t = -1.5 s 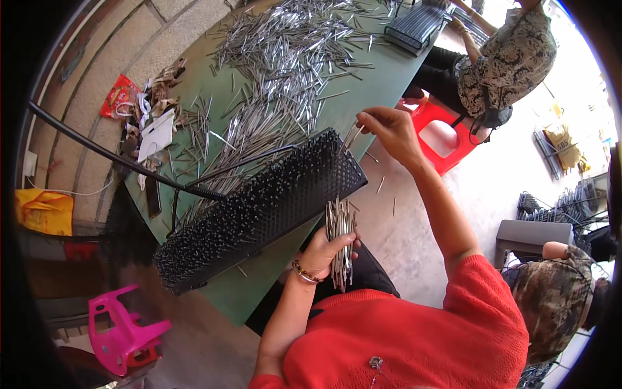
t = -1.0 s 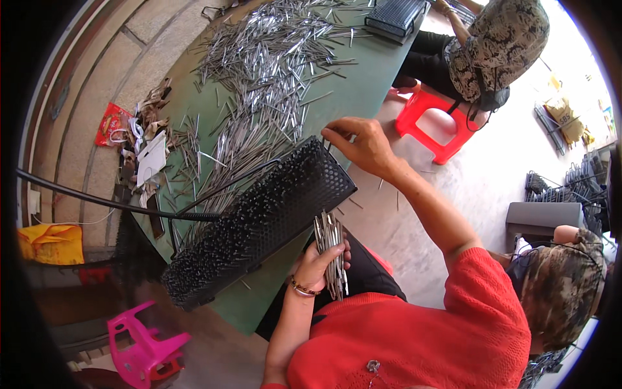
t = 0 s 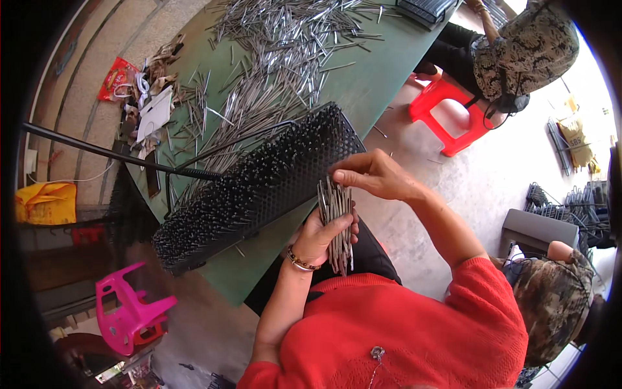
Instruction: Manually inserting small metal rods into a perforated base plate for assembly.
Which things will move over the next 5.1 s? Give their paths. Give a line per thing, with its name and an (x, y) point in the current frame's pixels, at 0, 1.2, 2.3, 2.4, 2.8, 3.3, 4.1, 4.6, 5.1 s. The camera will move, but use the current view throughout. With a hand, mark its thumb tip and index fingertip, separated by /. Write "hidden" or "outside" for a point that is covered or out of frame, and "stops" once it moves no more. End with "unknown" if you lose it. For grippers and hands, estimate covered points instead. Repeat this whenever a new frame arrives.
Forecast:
bundle of thin metal rods: (337, 224) (338, 255) (321, 239) (326, 243) (322, 243) (314, 239) (308, 244) (303, 250) (301, 253)
left hand: (348, 219)/(352, 207) (351, 263)/(352, 243) (335, 244)/(338, 233) (338, 246)/(342, 237) (334, 247)/(338, 237) (326, 242)/(329, 229) (319, 250)/(322, 236) (312, 249)/(316, 236) (310, 252)/(314, 239)
right hand: (339, 173)/(341, 176) (351, 106)/(355, 100) (351, 133)/(353, 124) (350, 132)/(352, 125) (349, 128)/(354, 125) (351, 121)/(355, 116) (299, 202)/(301, 202) (263, 176)/(259, 169) (262, 182)/(255, 177)

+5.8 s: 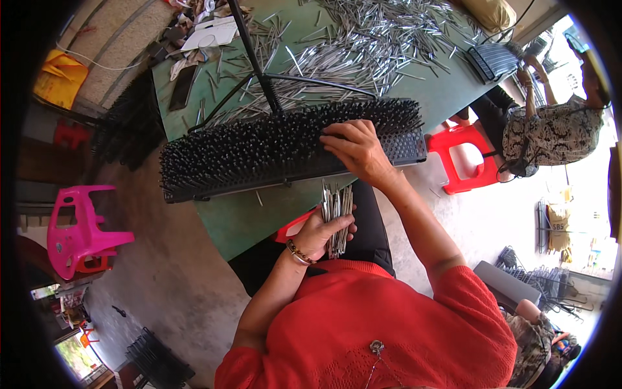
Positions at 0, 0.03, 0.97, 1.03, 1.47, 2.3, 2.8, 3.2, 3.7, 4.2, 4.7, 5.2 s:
bundle of thin metal rods: (337, 218) (337, 218) (329, 206) (328, 206) (330, 211) (331, 214) (331, 215) (331, 216) (331, 216) (333, 212) stops
few thin metal rods: hidden hidden (349, 177) (349, 175) (355, 134) hidden hidden hidden hidden hidden hidden hidden
left hand: (349, 219)/(352, 209) (349, 219)/(352, 209) (346, 208)/(348, 204) (345, 207)/(346, 204) (344, 213)/(347, 206) stops
right hand: (333, 150)/(326, 137) (334, 149)/(327, 137) (354, 151)/(351, 156) (356, 148)/(352, 151) (364, 124)/(364, 118) (360, 134)/(358, 126) (362, 130)/(360, 123) (358, 141)/(355, 134) (354, 138)/(351, 126) (361, 134)/(361, 123) (382, 130)/(383, 120) (371, 132)/(373, 122)

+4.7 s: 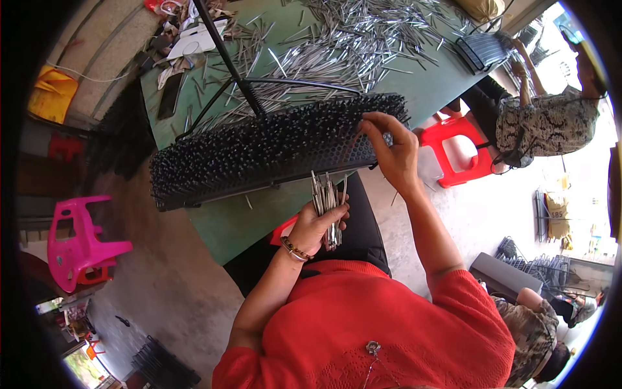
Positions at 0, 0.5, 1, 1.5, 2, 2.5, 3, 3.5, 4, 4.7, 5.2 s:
bundle of thin metal rods: (328, 210) (325, 210) (327, 209) (329, 206) (330, 209) (332, 213) (332, 214) (335, 214) (335, 212) (338, 213) (339, 216)
right hand: (366, 127)/(367, 117) (355, 130)/(356, 120) (356, 128)/(353, 117) (336, 187)/(341, 188) (374, 123)/(376, 117) (369, 128)/(369, 119) (364, 135)/(365, 124) (359, 137)/(357, 123) (363, 134)/(364, 113) (365, 136)/(362, 119) (358, 138)/(358, 127)

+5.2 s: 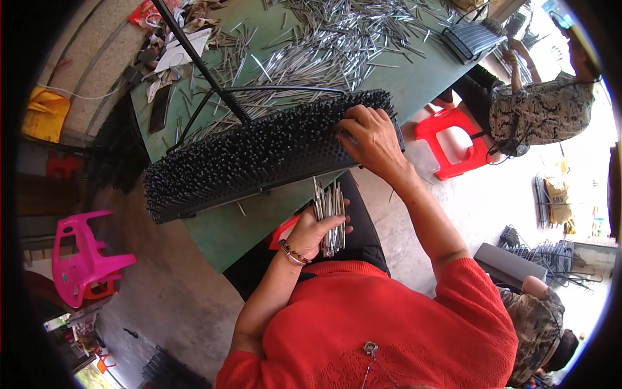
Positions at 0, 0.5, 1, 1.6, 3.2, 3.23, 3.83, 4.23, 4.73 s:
left hand: (342, 218)/(341, 197) (341, 217)/(342, 201) (334, 209)/(338, 197) (345, 208)/(349, 201) (349, 208)/(352, 203) (350, 209)/(352, 203) (353, 209)/(354, 203) (356, 210)/(359, 204) (349, 203)/(353, 196)
right hand: (344, 138)/(342, 128) (345, 131)/(343, 121) (344, 154)/(345, 142) (372, 132)/(364, 135) (359, 127)/(358, 118) (360, 127)/(359, 117) (357, 130)/(358, 113) (361, 128)/(358, 111) (367, 133)/(364, 115)

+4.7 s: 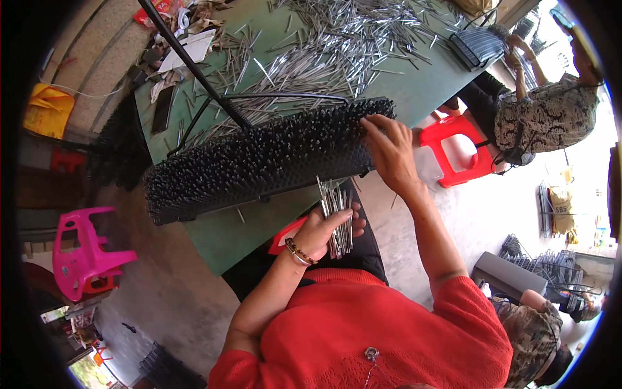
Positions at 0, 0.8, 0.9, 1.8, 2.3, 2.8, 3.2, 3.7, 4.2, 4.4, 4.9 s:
bundle of thin metal rods: (336, 218) (340, 216) (342, 219) (339, 228) (339, 215) (334, 217) (335, 214) (326, 212) (319, 219) (306, 223) (256, 225)
left hand: (347, 212)/(352, 206) (352, 210)/(359, 206) (355, 214)/(362, 210) (353, 230)/(359, 221) (353, 219)/(359, 210) (348, 218)/(356, 210) (349, 219)/(357, 208) (338, 208)/(346, 202) (332, 218)/(340, 213) (320, 220)/(326, 218) (265, 219)/(260, 214)
right hand: (369, 142)/(366, 124) (391, 130)/(388, 126) (390, 122)/(389, 116) (376, 130)/(373, 116) (379, 128)/(376, 115) (377, 138)/(375, 126) (348, 173)/(348, 175) (363, 117)/(364, 109) (360, 120)/(361, 113) (355, 125)/(356, 118) (356, 162)/(345, 151)

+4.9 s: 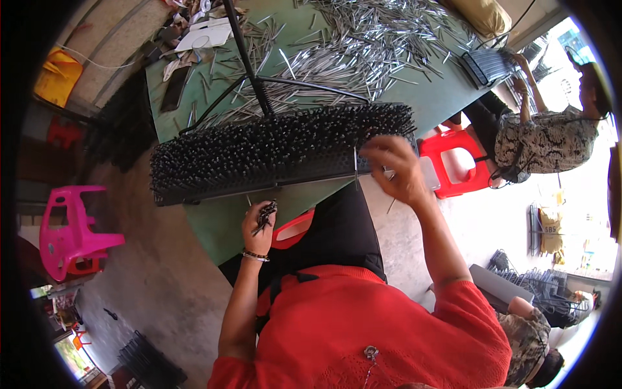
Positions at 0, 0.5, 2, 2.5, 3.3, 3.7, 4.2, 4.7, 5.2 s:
bundle of thin metal rods: (263, 216) (298, 216) (311, 213) (313, 217) (313, 212) stops
left hand: (273, 210)/(268, 204) (310, 224)/(309, 224) (324, 211)/(328, 205) (325, 217)/(330, 208) (325, 210)/(333, 203) (327, 211)/(332, 206) (329, 215)/(333, 209) (330, 217)/(334, 212) (330, 214)/(336, 205)
right hand: (375, 161)/(368, 148) (348, 166)/(348, 145) (342, 140)/(342, 128) (331, 148)/(331, 138) (334, 184)/(336, 189) (360, 133)/(361, 125) (350, 141)/(348, 131) (347, 149)/(344, 133) (346, 154)/(338, 138)

